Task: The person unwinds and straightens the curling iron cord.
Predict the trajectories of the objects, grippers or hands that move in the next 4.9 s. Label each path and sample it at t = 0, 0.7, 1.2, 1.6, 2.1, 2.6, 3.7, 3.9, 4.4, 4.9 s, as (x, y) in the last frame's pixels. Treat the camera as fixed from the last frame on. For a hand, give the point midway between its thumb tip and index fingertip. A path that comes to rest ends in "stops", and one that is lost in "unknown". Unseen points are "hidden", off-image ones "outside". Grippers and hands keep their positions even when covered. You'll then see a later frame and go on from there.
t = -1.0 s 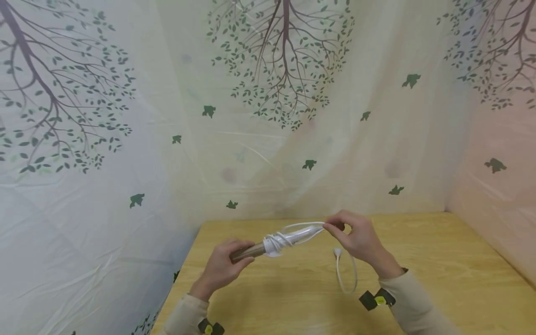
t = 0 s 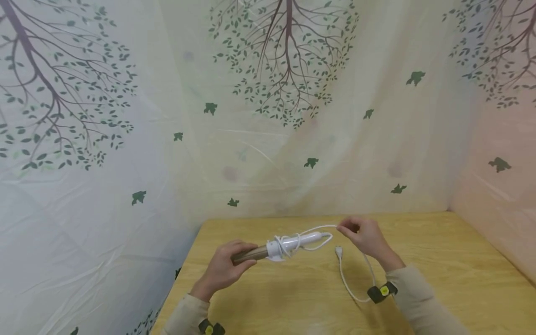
white and gold curling iron: (277, 248) (272, 244) (268, 240) (266, 237) (263, 233) (262, 234) (265, 243) (266, 245) (268, 249) (271, 251)
white power cord: (333, 226) (328, 250) (324, 266) (323, 272) (322, 276) (321, 269) (327, 226) (330, 220) (335, 208) (338, 206)
left hand: (259, 254) (254, 252) (250, 248) (248, 246) (245, 244) (245, 244) (248, 252) (248, 253) (251, 255) (254, 259)
right hand: (338, 229) (333, 254) (331, 270) (329, 277) (329, 282) (328, 274) (334, 232) (337, 227) (342, 215) (345, 211)

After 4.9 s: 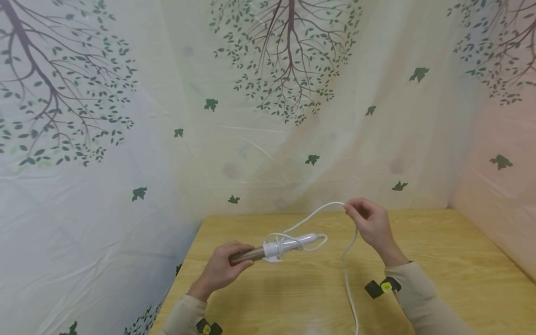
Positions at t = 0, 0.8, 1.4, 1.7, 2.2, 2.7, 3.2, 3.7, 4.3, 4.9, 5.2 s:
white and gold curling iron: (272, 248) (274, 251) (273, 250) (272, 250) (271, 248) (270, 244) (270, 242) (270, 236) (271, 233) stops
white power cord: (339, 203) (339, 214) (338, 229) (337, 235) (336, 242) (334, 247) (295, 290) (295, 281) (291, 278) (279, 263) (276, 261)
left hand: (255, 256) (256, 257) (255, 257) (255, 257) (254, 255) (252, 252) (253, 250) (252, 245) (253, 242) stops
right hand: (347, 208) (345, 217) (344, 230) (344, 236) (342, 243) (341, 248) (342, 246) (333, 235) (299, 255) (281, 261) (278, 263)

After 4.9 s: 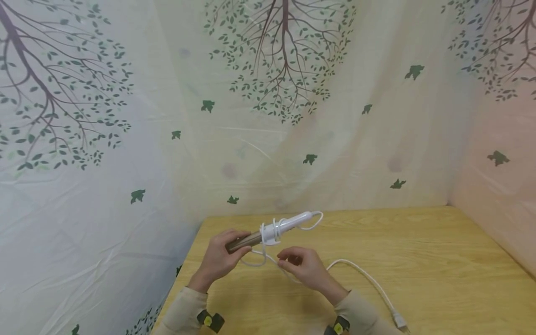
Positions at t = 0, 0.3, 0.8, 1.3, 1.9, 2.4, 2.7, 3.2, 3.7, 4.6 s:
white and gold curling iron: (270, 232) (270, 232) (270, 232) (266, 229) (260, 226) (259, 229) (260, 231) (260, 233) (262, 235) (265, 239)
white power cord: (276, 262) (274, 260) (274, 263) (278, 282) (285, 292) (303, 277) (306, 274) (308, 261) (310, 251) (319, 230)
right hand: (279, 261) (276, 263) (277, 267) (284, 287) (297, 301) (317, 286) (320, 280) (323, 268) (324, 257) (329, 236)

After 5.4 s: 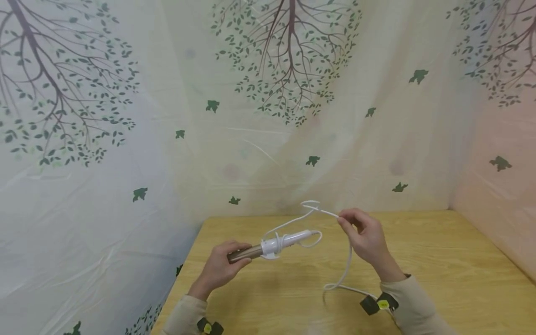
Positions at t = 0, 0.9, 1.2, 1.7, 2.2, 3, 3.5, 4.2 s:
white power cord: (327, 212) (331, 221) (330, 233) (329, 252) (328, 265) (331, 276) (334, 278) (339, 262)
right hand: (339, 221) (341, 227) (339, 239) (338, 256) (339, 269) (343, 282) (348, 285) (354, 269)

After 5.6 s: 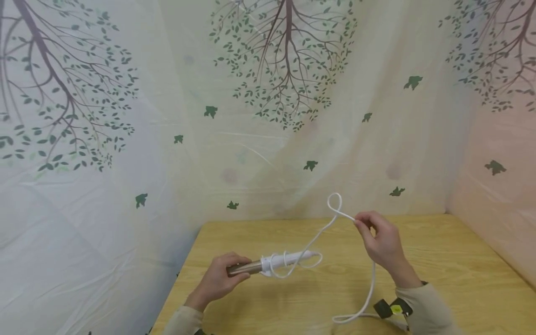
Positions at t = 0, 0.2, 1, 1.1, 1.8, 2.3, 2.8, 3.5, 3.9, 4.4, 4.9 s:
white and gold curling iron: (271, 263) (270, 263) (271, 265) (271, 264) (269, 261) (266, 254) (263, 250) (263, 242) stops
white power cord: (343, 215) (343, 215) (341, 225) (340, 227) (335, 249) (336, 258) (337, 263) (333, 266) (331, 269) (330, 270) (317, 264)
left hand: (252, 269) (252, 270) (253, 270) (253, 270) (251, 267) (247, 261) (244, 257) (244, 252) stops
right hand: (356, 223) (356, 222) (354, 229) (352, 231) (347, 249) (350, 258) (352, 263) (351, 261) (336, 248) (316, 250) (306, 259)

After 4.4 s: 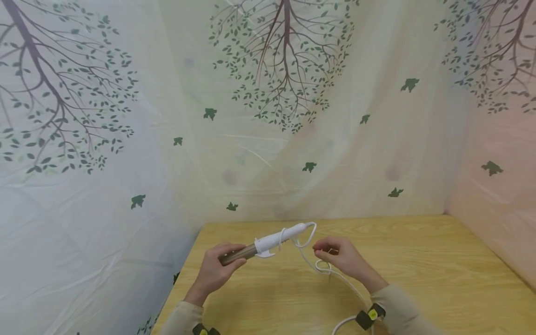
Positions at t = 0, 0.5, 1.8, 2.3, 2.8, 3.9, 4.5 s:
white power cord: (329, 271) (316, 265) (313, 270) (325, 260) (330, 259) (335, 245) (345, 220)
right hand: (315, 251) (305, 261) (313, 277) (325, 264) (331, 264) (338, 250) (347, 225)

